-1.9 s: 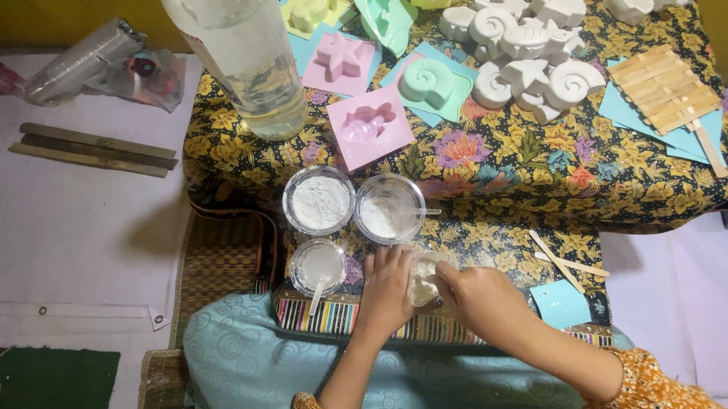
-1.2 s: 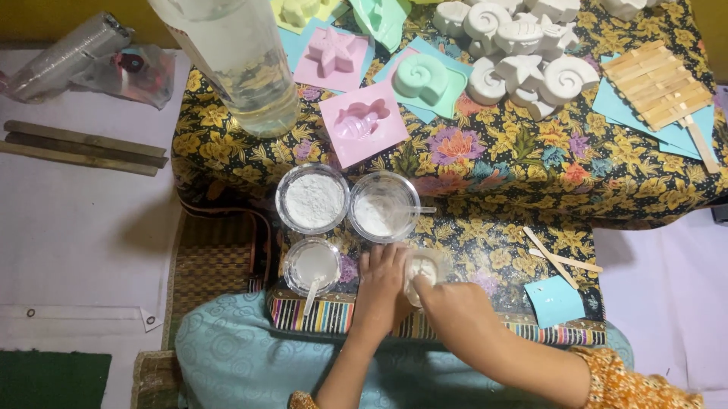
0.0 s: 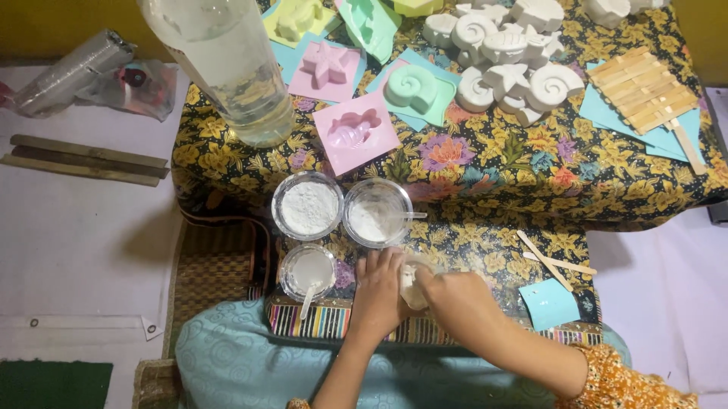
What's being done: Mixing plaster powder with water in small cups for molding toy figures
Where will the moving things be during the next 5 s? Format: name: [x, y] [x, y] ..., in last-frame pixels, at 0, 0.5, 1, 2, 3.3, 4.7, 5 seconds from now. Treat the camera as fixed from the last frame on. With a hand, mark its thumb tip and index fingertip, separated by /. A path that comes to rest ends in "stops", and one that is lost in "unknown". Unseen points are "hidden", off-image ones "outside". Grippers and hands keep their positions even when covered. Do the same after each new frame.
small stirring spoon: [424, 274] [421, 272] [437, 273] [417, 271] [429, 280] [417, 289] [416, 288]
left hand: [425, 309]/[402, 259] [412, 302]/[403, 261] [429, 302]/[409, 267] [403, 301]/[405, 260] [406, 310]/[403, 258] [423, 310]/[401, 262] [428, 312]/[402, 260]
right hand: [432, 296]/[431, 275] [424, 301]/[437, 275] [471, 283]/[461, 275] [452, 287]/[434, 267] [446, 288]/[452, 297] [434, 304]/[441, 298] [432, 300]/[437, 295]

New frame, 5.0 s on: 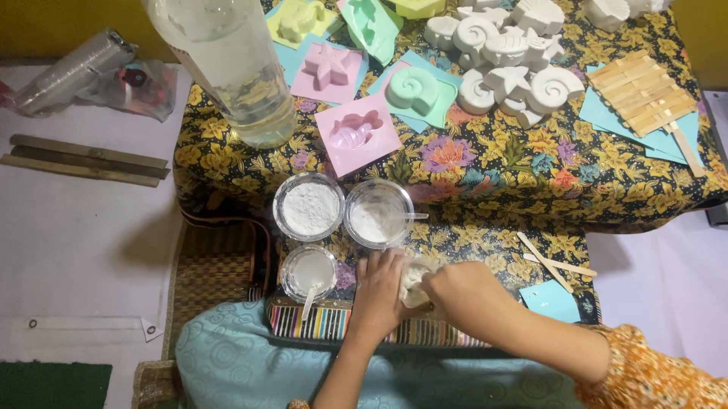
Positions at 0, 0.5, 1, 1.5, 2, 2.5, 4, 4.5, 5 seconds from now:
small stirring spoon: [417, 286] [423, 281] [428, 285] [426, 278] [435, 279] [439, 274] [418, 288] [430, 281] [431, 276]
left hand: [430, 310]/[403, 259] [435, 304]/[407, 260] [433, 309]/[405, 260] [415, 299]/[405, 266] [409, 306]/[402, 263] [416, 309]/[402, 260] [404, 297]/[405, 263] [403, 301]/[404, 263] [399, 302]/[407, 264]
right hand: [433, 299]/[438, 293] [444, 292]/[450, 289] [452, 291]/[450, 288] [447, 282]/[444, 281] [464, 290]/[461, 287] [467, 295]/[465, 290] [422, 310]/[446, 299] [452, 281]/[457, 286] [456, 292]/[447, 275]

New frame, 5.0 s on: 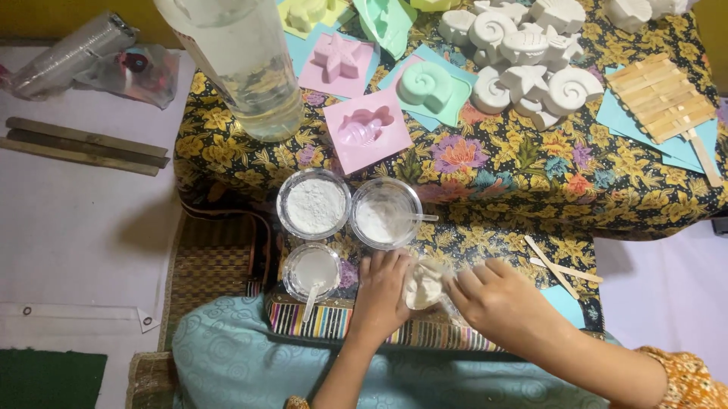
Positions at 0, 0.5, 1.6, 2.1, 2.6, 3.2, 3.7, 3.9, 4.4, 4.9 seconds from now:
small stirring spoon: [437, 276] [444, 285] [429, 286] [420, 291] [426, 294] [433, 297] [424, 293] [436, 293] [427, 286] [429, 287]
left hand: [402, 301]/[412, 263] [427, 310]/[412, 263] [408, 304]/[403, 262] [407, 299]/[407, 262] [420, 309]/[409, 264] [423, 307]/[409, 264] [420, 298]/[410, 265] [442, 316]/[411, 268] [440, 314]/[408, 264] [445, 319]/[409, 268]
right hand: [462, 294]/[454, 276] [462, 295]/[464, 304] [449, 299]/[448, 297] [439, 304]/[440, 301] [422, 305]/[428, 305] [448, 303]/[460, 306] [440, 309]/[447, 310] [453, 294]/[459, 296] [446, 288]/[452, 291] [445, 297]/[453, 298]

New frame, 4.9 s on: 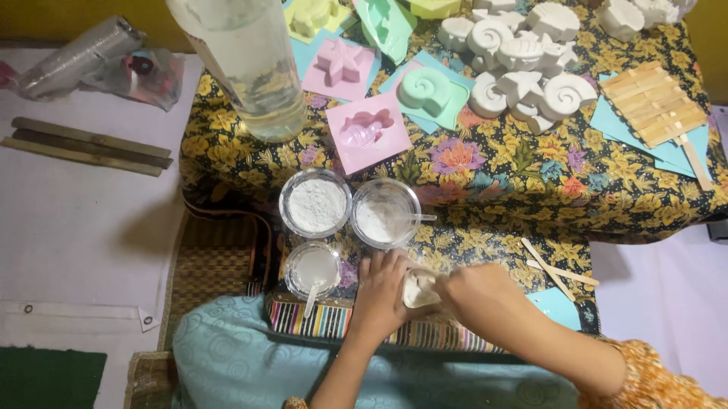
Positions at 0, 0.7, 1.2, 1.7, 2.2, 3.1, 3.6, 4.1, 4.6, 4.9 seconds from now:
small stirring spoon: [431, 285] [447, 279] [433, 297] hidden hidden [433, 285] [430, 284] stops
left hand: [447, 317]/[412, 267] [433, 310]/[415, 263] [432, 302]/[413, 265] [427, 299]/[414, 269] [425, 311]/[410, 261] [416, 300]/[409, 265] [440, 314]/[411, 264] [424, 302]/[408, 261] [442, 308]/[405, 265] [404, 287]/[408, 265]
right hand: [447, 295]/[455, 297] [457, 281]/[456, 290] [446, 308]/[451, 308] [423, 306]/[436, 296] [432, 302]/[431, 307] [445, 299]/[459, 303] [424, 303]/[437, 301] [443, 296]/[444, 293] [445, 281]/[450, 282] [444, 292]/[448, 292]

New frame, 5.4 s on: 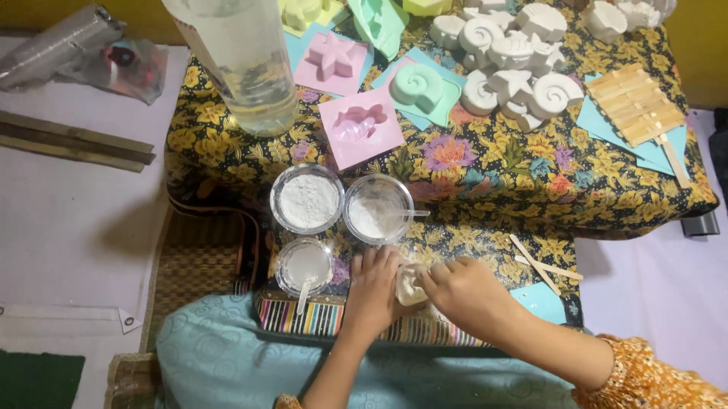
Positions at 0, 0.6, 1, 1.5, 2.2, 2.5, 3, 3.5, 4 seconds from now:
left hand: [435, 310]/[397, 255] [415, 305]/[399, 267] [424, 308]/[400, 261] [424, 308]/[398, 258] [431, 309]/[399, 270] [418, 307]/[395, 268] [418, 296]/[402, 268] [400, 300]/[398, 258] [408, 306]/[395, 259]
right hand: [437, 283]/[432, 270] [443, 280]/[443, 289] [438, 286]/[452, 295] [446, 285]/[449, 291] [436, 273]/[435, 277] [425, 273]/[426, 275] [420, 288]/[425, 288] [431, 296]/[435, 291] [432, 285]/[434, 284]

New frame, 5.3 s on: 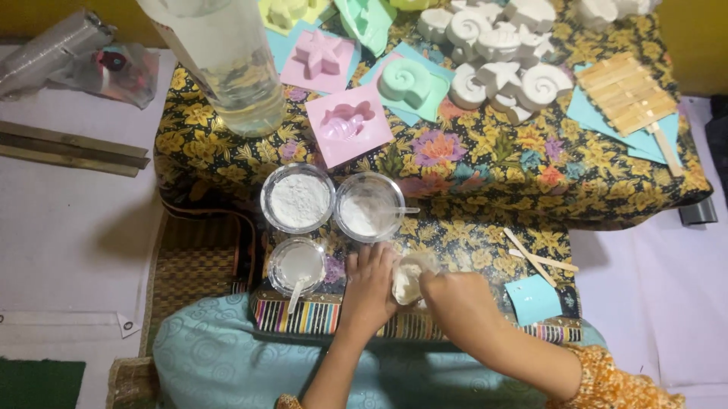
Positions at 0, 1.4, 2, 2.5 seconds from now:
left hand: [408, 301]/[390, 251] [407, 278]/[393, 264] [396, 291]/[395, 267] [423, 304]/[394, 258]
right hand: [434, 290]/[437, 282] [440, 280]/[436, 276] [439, 273]/[442, 286] [445, 290]/[440, 277]

